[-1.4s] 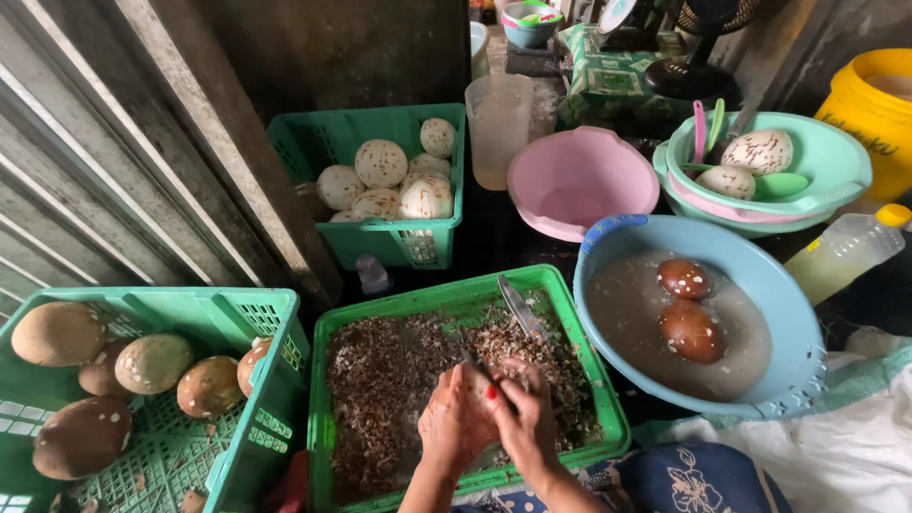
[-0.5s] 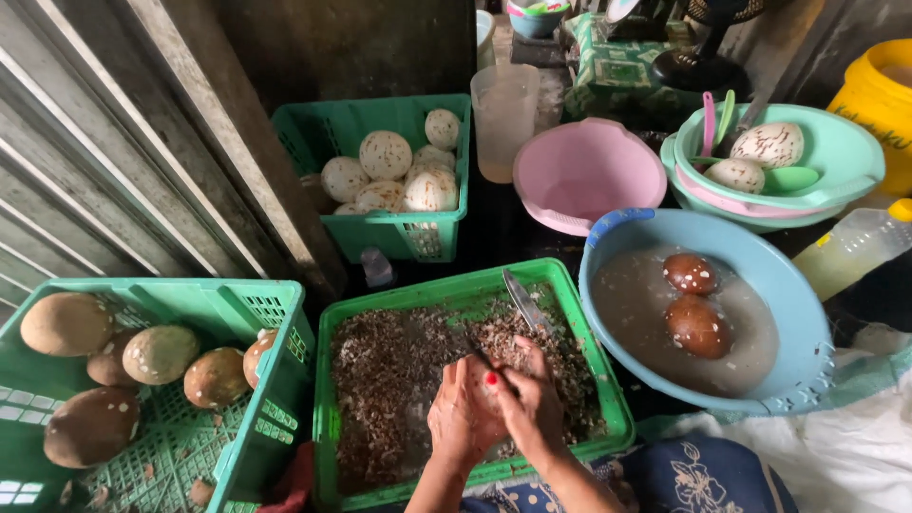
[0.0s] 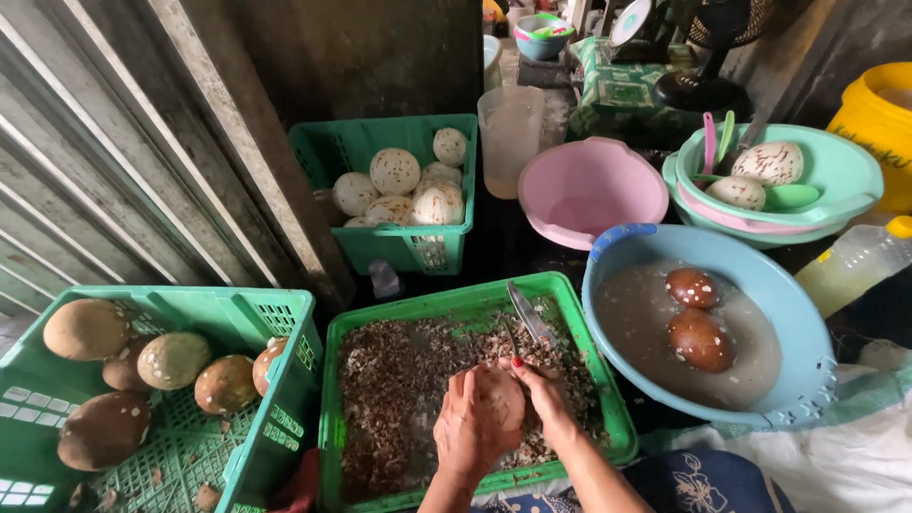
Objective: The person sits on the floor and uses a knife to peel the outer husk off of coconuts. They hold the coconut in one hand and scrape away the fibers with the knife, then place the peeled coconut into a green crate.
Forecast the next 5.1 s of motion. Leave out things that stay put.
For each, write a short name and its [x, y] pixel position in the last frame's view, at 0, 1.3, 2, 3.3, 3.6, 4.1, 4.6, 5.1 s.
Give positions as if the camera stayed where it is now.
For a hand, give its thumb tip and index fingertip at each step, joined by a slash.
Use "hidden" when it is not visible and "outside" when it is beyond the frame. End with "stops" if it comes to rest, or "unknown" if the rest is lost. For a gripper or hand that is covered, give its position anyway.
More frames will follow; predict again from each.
dark metal scraping knife: [514, 356] [469, 390] [522, 352] [493, 344] [498, 347] [517, 358] [523, 354] [513, 346]
left hand: [514, 438]/[483, 369] [490, 390]/[480, 361] [528, 434]/[486, 363] [514, 426]/[483, 361] [513, 431]/[487, 364] [519, 421]/[468, 360] [512, 426]/[494, 364] [517, 430]/[487, 360]
right hand: [515, 364]/[504, 361] [478, 399]/[480, 374] [526, 370]/[516, 364] [504, 358]/[510, 353] [504, 363]/[510, 359] [522, 361]/[507, 365] [525, 359]/[505, 357] [514, 357]/[502, 353]

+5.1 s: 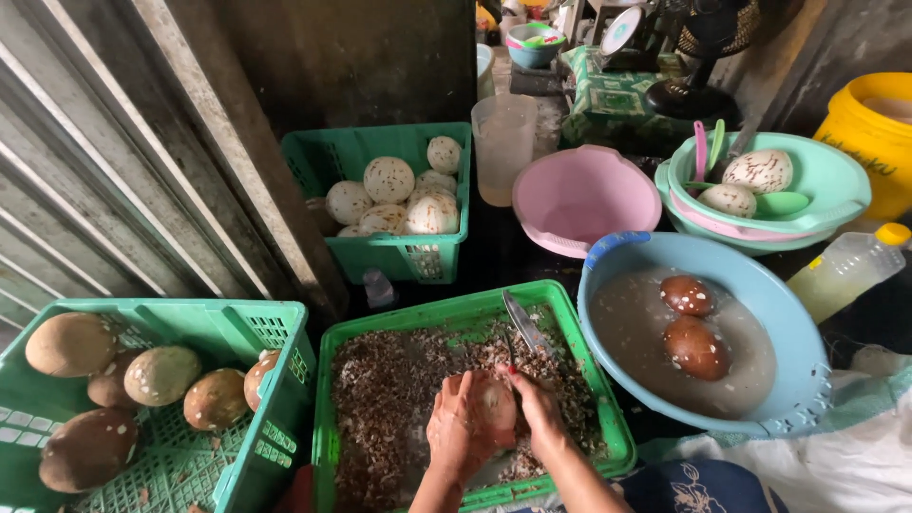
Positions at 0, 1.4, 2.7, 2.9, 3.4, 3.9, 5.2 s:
white peeled coconut: [487, 408] [484, 411] [482, 413] [485, 413] [481, 406] [485, 414] [621, 347]
dark metal scraping knife: [510, 359] [517, 363] [486, 376] [501, 370] [464, 409] [502, 376] [709, 315]
left hand: [514, 445]/[484, 374] [518, 457]/[460, 378] [510, 451]/[472, 378] [514, 458]/[476, 379] [480, 417]/[477, 383] [504, 452]/[476, 384] [636, 341]/[643, 338]
right hand: [511, 370]/[499, 366] [524, 378]/[510, 374] [492, 395]/[486, 382] [496, 378]/[493, 393] [471, 420]/[471, 396] [496, 377]/[497, 403] [713, 313]/[702, 298]

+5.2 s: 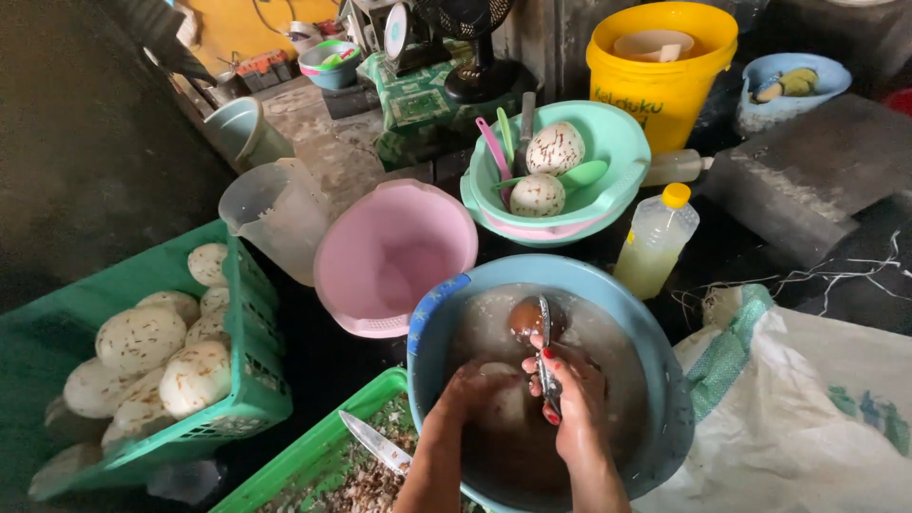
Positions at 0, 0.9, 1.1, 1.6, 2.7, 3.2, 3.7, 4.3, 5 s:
white peeled coconut: [499, 396] [530, 405] [510, 398] [515, 388] outside outside outside outside outside
dark metal scraping knife: [547, 359] [598, 351] [593, 351] [579, 353] outside outside outside outside outside
left hand: [510, 384]/[517, 374] [538, 442]/[527, 392] [492, 417]/[477, 367] [539, 416]/[491, 355] outside outside outside outside outside
right hand: [548, 358]/[534, 338] [596, 352]/[586, 336] [589, 353]/[579, 337] [578, 355]/[567, 338] outside outside outside outside outside

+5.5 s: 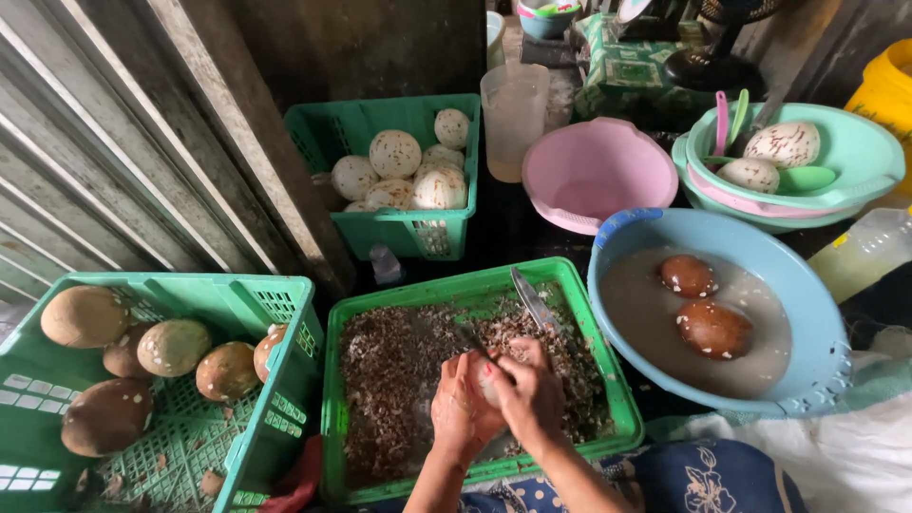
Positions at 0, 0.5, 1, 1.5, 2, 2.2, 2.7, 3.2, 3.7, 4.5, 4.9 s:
dark metal scraping knife: [479, 348] [531, 344] [515, 343] [536, 347] [486, 363] [480, 365] [644, 319] [653, 333] [651, 336] [637, 315] [628, 319]
left hand: [512, 400]/[483, 354] [516, 423]/[462, 365] [522, 418]/[474, 359] [510, 439]/[469, 362] [513, 402]/[467, 348] [512, 396]/[486, 354] [526, 420]/[486, 354] [521, 414]/[481, 350] stops
right hand: [486, 367]/[496, 358] [532, 352]/[522, 345] [518, 364]/[510, 349] [545, 359]/[524, 341] [495, 376]/[496, 359] [487, 379]/[489, 376] [656, 330]/[661, 337] [651, 340]/[652, 346] [654, 339]/[651, 341] [658, 332]/[643, 313] [652, 340]/[634, 315]

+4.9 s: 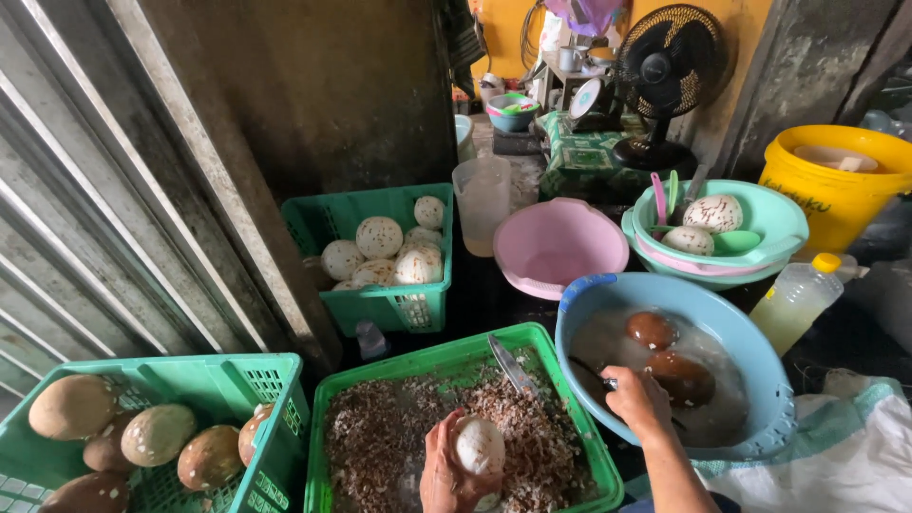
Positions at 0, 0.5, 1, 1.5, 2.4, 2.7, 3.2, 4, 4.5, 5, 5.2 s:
white peeled coconut: [477, 446] [491, 407] [598, 396] [612, 402] [423, 220] stops
dark metal scraping knife: [597, 376] [630, 342] [662, 335] [661, 332] [712, 347] [747, 366] [744, 363] [727, 365] [718, 357] [702, 353] [697, 340]
small brown coconut: [650, 329] [650, 329] [650, 329] [650, 329] [650, 329] [648, 330] [628, 339] [626, 338] [644, 328] [667, 330] [657, 326]
left hand: [502, 478]/[459, 412] [538, 420]/[492, 363] [617, 398]/[623, 375] [636, 386]/[624, 370] [587, 276]/[571, 253] [667, 351]/[655, 317] [601, 350]/[606, 320] [646, 362]/[624, 313] [627, 304]/[632, 302] [642, 300]/[659, 294] [649, 312]/[637, 290]
right hand: [620, 395]/[603, 372] [626, 361]/[634, 342] [653, 352]/[665, 339] [656, 351]/[666, 336] [704, 359]/[718, 339] [744, 370]/[758, 356] [745, 361]/[759, 351] [728, 365]/[736, 357] [720, 352]/[730, 340] [688, 352]/[699, 329] [687, 352]/[695, 321]

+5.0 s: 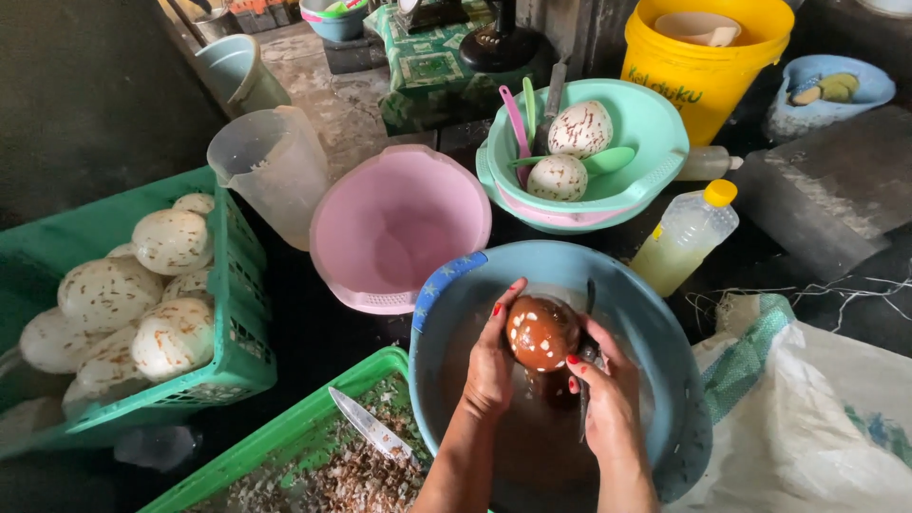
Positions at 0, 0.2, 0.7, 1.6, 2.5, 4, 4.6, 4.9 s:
dark metal scraping knife: [587, 353] [578, 345] [448, 367] [420, 420] [451, 414] outside outside outside
small brown coconut: [542, 332] [526, 342] outside outside outside outside outside outside
left hand: [502, 307]/[523, 283] [508, 346]/[493, 291] outside/[305, 504] outside outside outside outside outside
right hand: [570, 360]/[578, 316] [568, 369]/[572, 316] [461, 399]/[449, 364] [425, 441]/[443, 445] [456, 426]/[482, 429] outside outside outside

